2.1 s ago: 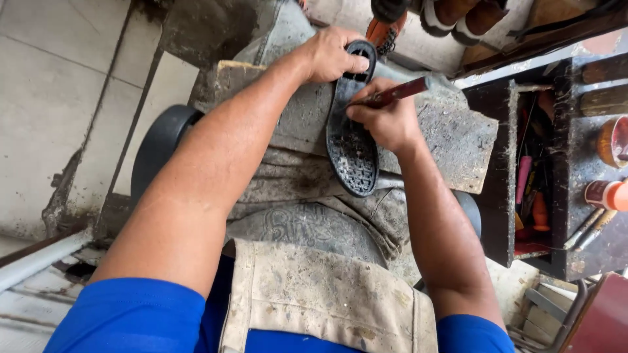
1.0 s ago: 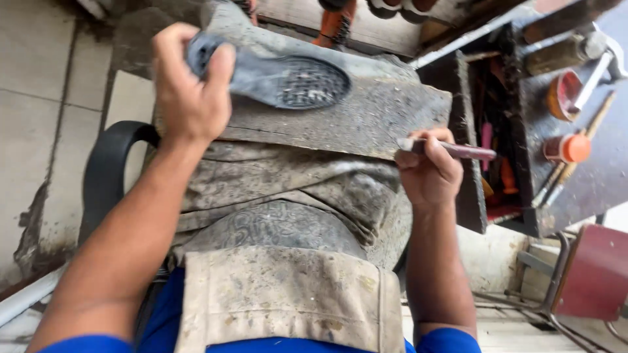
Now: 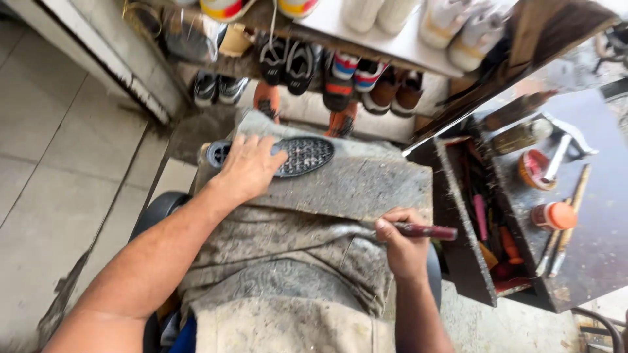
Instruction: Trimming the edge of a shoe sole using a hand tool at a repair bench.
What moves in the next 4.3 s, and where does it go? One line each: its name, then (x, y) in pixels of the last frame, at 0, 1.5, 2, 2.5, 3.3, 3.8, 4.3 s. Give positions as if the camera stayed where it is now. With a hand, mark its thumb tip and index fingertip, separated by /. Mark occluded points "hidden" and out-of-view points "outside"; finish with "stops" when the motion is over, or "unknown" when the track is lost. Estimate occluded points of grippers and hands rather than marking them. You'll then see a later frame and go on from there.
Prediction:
black rubber shoe sole: (280, 157) hidden outside outside hidden hidden hidden
knife with maroon handle: (414, 230) hidden hidden hidden (385, 193) (355, 225) (347, 254)
black ankle boot with buckle: hidden outside outside outside (318, 220) (266, 256) (272, 267)

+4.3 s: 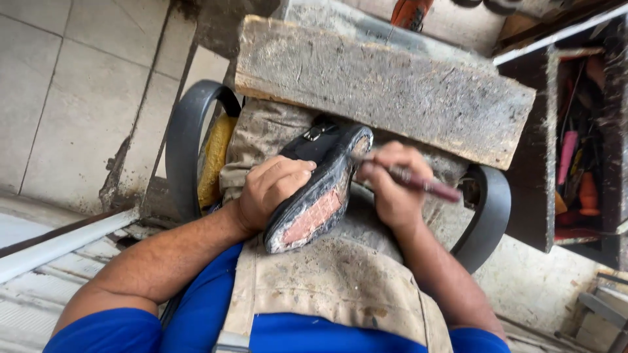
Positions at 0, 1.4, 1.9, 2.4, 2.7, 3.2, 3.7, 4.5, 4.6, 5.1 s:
knife with maroon handle: (407, 177) (394, 247) (402, 244) (439, 223) (442, 214) (410, 239) (444, 210) (448, 204) (438, 225) (462, 248)
black ankle boot with buckle: (320, 181) (328, 175) (335, 178) (344, 174) (347, 173) (341, 177) (349, 188) (361, 181) (359, 180) (374, 192)
left hand: (310, 193)/(314, 172) (328, 191)/(320, 188) (332, 186)/(324, 192) (340, 181)/(330, 194) (342, 185)/(331, 195) (341, 183)/(333, 193) (352, 176)/(343, 169) (385, 212)/(378, 145) (385, 209)/(379, 147) (387, 214)/(401, 180)
right hand: (364, 159)/(378, 154) (354, 215)/(357, 217) (359, 212)/(371, 217) (386, 207)/(400, 203) (382, 203)/(394, 208) (343, 247)/(352, 250) (408, 206)/(413, 198) (391, 187)/(411, 188) (387, 194)/(408, 193) (399, 226)/(418, 220)

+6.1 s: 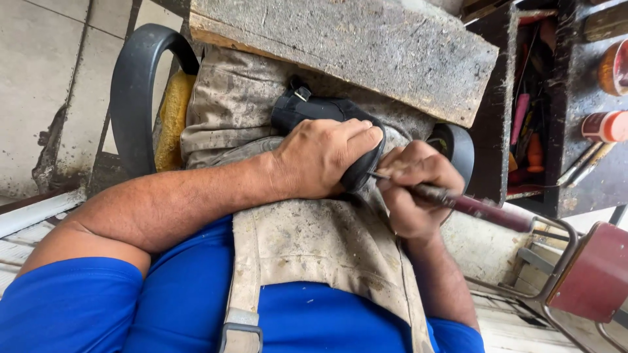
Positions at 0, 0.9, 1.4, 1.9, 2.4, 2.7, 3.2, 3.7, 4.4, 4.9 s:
knife with maroon handle: (453, 201) (435, 193) (428, 198) (432, 178) (505, 152) (511, 148) (524, 124) (531, 91) (533, 103) (504, 137)
black ankle boot with buckle: (353, 147) (348, 131) (345, 130) (348, 122) (395, 131) (400, 130) (373, 110) (385, 106) (429, 101) (379, 115)
left hand: (360, 159)/(378, 140) (354, 155)/(373, 142) (359, 156)/(365, 121) (358, 152)/(367, 105) (380, 147)/(400, 113) (383, 144)/(406, 111) (395, 134)/(427, 89) (425, 121)/(445, 62) (419, 132)/(443, 80) (420, 129)/(441, 80)
right hand: (375, 189)/(387, 189) (375, 167)/(392, 166) (356, 178)/(374, 180) (362, 160)/(379, 160) (425, 134)/(447, 134) (434, 130)/(456, 133) (461, 91)/(486, 93) (463, 70)/(486, 72) (470, 86)/(492, 85) (447, 102)/(456, 110)

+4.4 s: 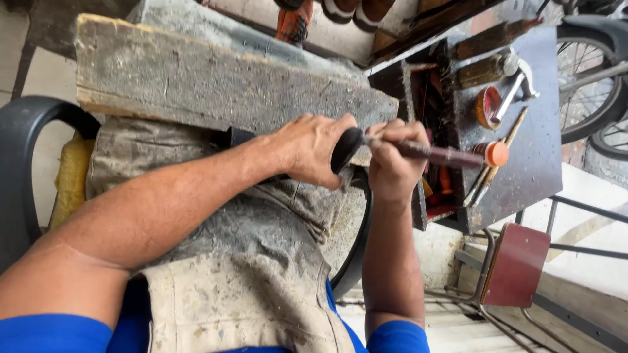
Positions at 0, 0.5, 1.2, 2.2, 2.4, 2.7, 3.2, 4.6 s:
knife with maroon handle: (424, 151) (405, 184) (409, 178) (428, 158) (409, 175) (412, 212) (399, 265) (385, 254)
black ankle boot with buckle: (341, 151) (298, 168) (297, 166) (300, 166) (300, 168) (336, 170) (262, 186) (268, 185)
left hand: (337, 181)/(351, 131) (336, 179)/(350, 131) (341, 179)/(353, 133) (337, 184)/(351, 134) (336, 183)/(349, 135) (324, 202)/(346, 157) (304, 236)/(330, 205) (314, 237)/(323, 207)
right hand: (373, 137)/(390, 137) (355, 154)/(362, 162) (358, 150)/(361, 160) (369, 144)/(378, 150) (362, 150)/(369, 159) (352, 192)/(365, 196) (339, 236)/(355, 242) (327, 247)/(344, 245)

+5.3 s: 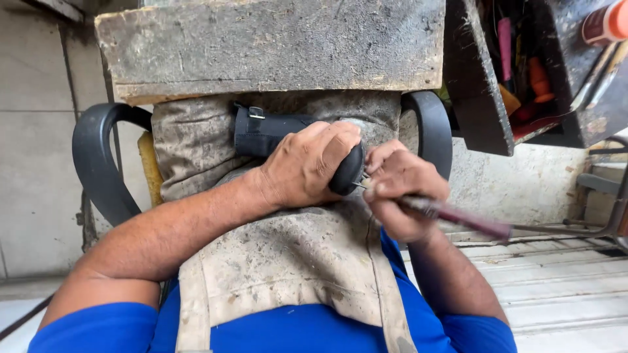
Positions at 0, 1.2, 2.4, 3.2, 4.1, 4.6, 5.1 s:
knife with maroon handle: (434, 209) (401, 27) (396, 89) (398, 82) (388, 113) (384, 111) (339, 165)
black ankle boot with buckle: (289, 137) (294, 132) (294, 134) (295, 133) (296, 128) (286, 140) (278, 143)
left hand: (350, 186)/(355, 142) (325, 38)/(315, 67) (327, 41)/(320, 69) (329, 44)/(316, 67) (328, 38)/(317, 61) (303, 49)/(305, 90) (298, 50)/(301, 88)
right hand: (361, 196)/(376, 199) (345, 48)/(356, 38) (340, 94)/(352, 93) (343, 65)/(344, 73) (338, 107)/(349, 106) (332, 110)/(340, 98) (297, 141)/(298, 140)

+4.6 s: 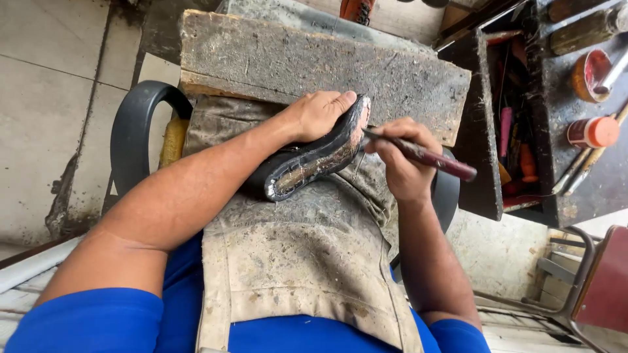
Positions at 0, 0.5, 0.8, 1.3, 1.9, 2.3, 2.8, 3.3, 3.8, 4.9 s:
knife with maroon handle: (420, 153) (369, 189) (367, 184) (414, 149) (391, 169) (404, 165) (384, 179) (419, 110) (414, 132) (380, 182)
left hand: (355, 88)/(343, 121) (352, 87)/(340, 119) (355, 84)/(340, 112) (359, 84)/(341, 101) (358, 86)/(337, 101) (356, 87)/(336, 103) (356, 87)/(337, 102) (355, 81)/(338, 101) (354, 82)/(338, 103) (353, 82)/(335, 98)
right hand: (376, 142)/(385, 134) (335, 161)/(337, 160) (325, 177)/(330, 170) (368, 138)/(381, 136) (354, 149)/(365, 151) (352, 151)/(359, 160) (339, 160)/(349, 165) (377, 100)/(392, 103) (362, 131)/(378, 127) (336, 166)/(348, 168)

